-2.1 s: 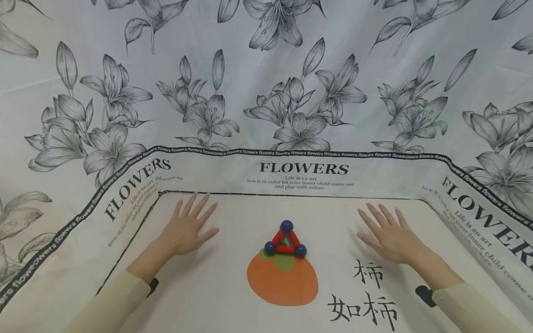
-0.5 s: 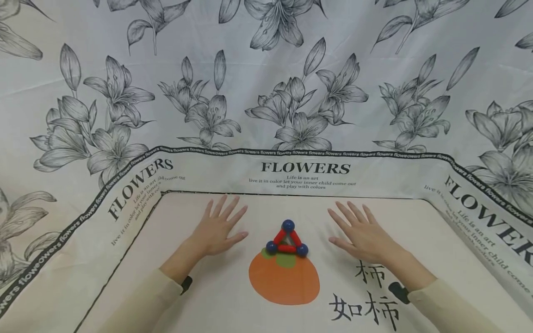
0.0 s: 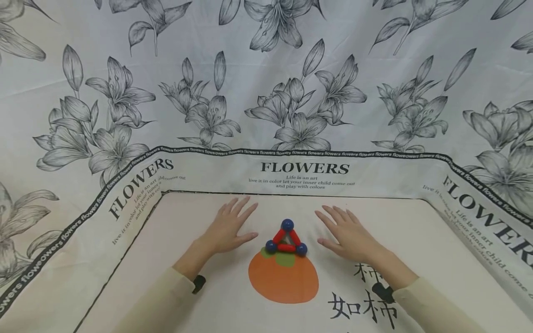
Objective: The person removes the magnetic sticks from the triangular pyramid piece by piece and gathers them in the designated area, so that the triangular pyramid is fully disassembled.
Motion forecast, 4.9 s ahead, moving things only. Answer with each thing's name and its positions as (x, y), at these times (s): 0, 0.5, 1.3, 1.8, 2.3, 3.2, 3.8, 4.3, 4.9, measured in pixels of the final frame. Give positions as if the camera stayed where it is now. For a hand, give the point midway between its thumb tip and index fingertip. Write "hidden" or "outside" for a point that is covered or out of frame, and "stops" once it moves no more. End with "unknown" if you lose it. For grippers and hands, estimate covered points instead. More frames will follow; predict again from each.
dark blue ball: (287, 225) (287, 225) (287, 225) (288, 225) (287, 224) (264, 226) (262, 243) stops
dark blue ball: (271, 247) (271, 247) (271, 247) (271, 247) (271, 247) (280, 254) (287, 259) stops
dark blue ball: (301, 250) (301, 250) (301, 250) (301, 250) (301, 250) (308, 247) (313, 246) stops
red magnetic stick: (279, 236) (279, 236) (279, 236) hidden hidden (271, 240) (274, 251) stops
red magnetic stick: (295, 237) (295, 237) (294, 236) (294, 236) (293, 236) (309, 236) (323, 238) (327, 240) (328, 245)
red magnetic stick: (286, 248) (286, 248) (286, 248) (286, 248) (286, 248) (295, 250) (300, 252) stops
left hand: (266, 218) (272, 216) (293, 219) (298, 226) (298, 225) (274, 228) (269, 243) stops
right hand: (325, 225) (318, 226) (301, 238) (297, 237) (297, 238) (314, 242) (326, 241) (330, 242) (332, 249)

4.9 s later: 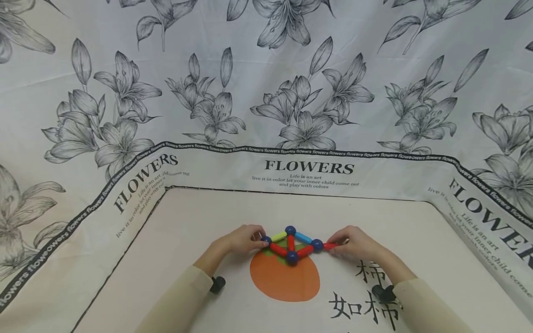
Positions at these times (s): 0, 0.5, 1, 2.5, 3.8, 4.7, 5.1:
right hand: (335, 249) (335, 245) (312, 235) (284, 238) (287, 252) stops

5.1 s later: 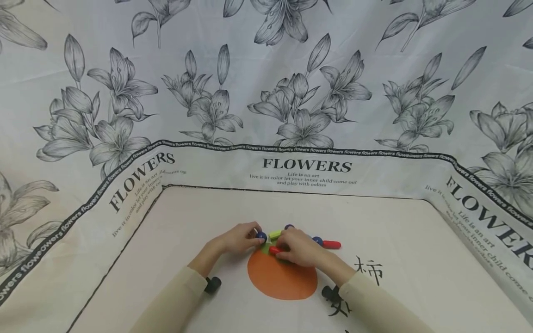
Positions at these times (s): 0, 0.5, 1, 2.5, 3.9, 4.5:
dark blue ball: (261, 237) (269, 215) (273, 208) stops
left hand: (272, 237) (280, 216) (282, 208) (273, 214) (284, 236) (284, 239)
right hand: (284, 253) (288, 255) (289, 255) (297, 249) (297, 228) (296, 229)

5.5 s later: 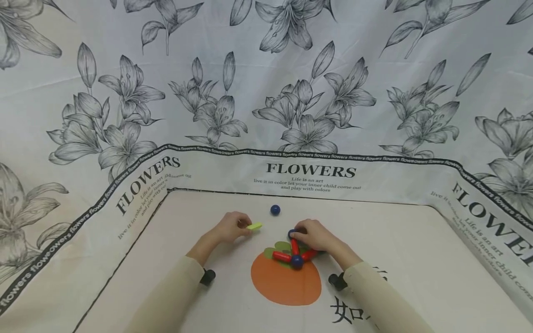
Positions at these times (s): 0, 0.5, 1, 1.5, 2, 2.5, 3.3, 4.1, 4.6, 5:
red magnetic stick: (282, 256) (282, 256) (282, 256) (282, 256) (282, 256) (283, 256) (282, 257) (272, 251) (245, 241) (228, 233)
yellow-green magnetic stick: (254, 226) (234, 216) stops
left hand: (260, 229) (241, 219) (238, 217) (237, 219) (278, 247) (289, 257) (286, 260) (277, 255) (252, 245) (234, 236)
right hand: (299, 233) (300, 234) (300, 233) (309, 232) (304, 250) (301, 260) stops

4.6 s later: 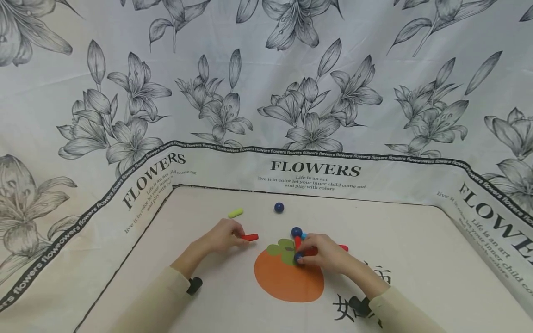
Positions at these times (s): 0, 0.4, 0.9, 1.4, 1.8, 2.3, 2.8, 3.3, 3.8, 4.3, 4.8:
dark blue ball: (298, 258) (299, 258) (298, 258) (299, 257) (300, 259) (300, 259) (293, 258) (290, 255) (290, 255) (289, 255) (280, 251)
red magnetic stick: (249, 238) (232, 229) (226, 224) stops
red magnetic stick: hidden hidden hidden hidden (311, 250) (313, 252) (309, 253) (305, 254) (305, 256) (305, 258) (311, 262)
left hand: (255, 242) (238, 233) (232, 227) (232, 226) (228, 227) (243, 232) (281, 254) (301, 260) (303, 259) (301, 258) (292, 253)
right hand: (304, 257) (305, 257) (305, 256) (306, 257) (309, 255) (313, 256) (307, 257) (305, 258) (311, 260) (312, 261) (319, 265)

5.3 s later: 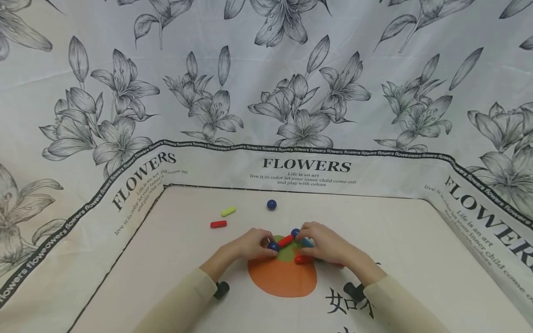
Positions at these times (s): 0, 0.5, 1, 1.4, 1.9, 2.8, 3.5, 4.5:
dark blue ball: (273, 247) (273, 247) (273, 247) (273, 248) (274, 249) (263, 221) (262, 212) (262, 211)
left hand: (284, 249) (284, 250) (285, 250) (284, 250) (285, 251) (273, 223) (272, 212) (283, 240)
right hand: (306, 247) (295, 241) (292, 243) (291, 243) (291, 243) (293, 244) (303, 235) (304, 237)

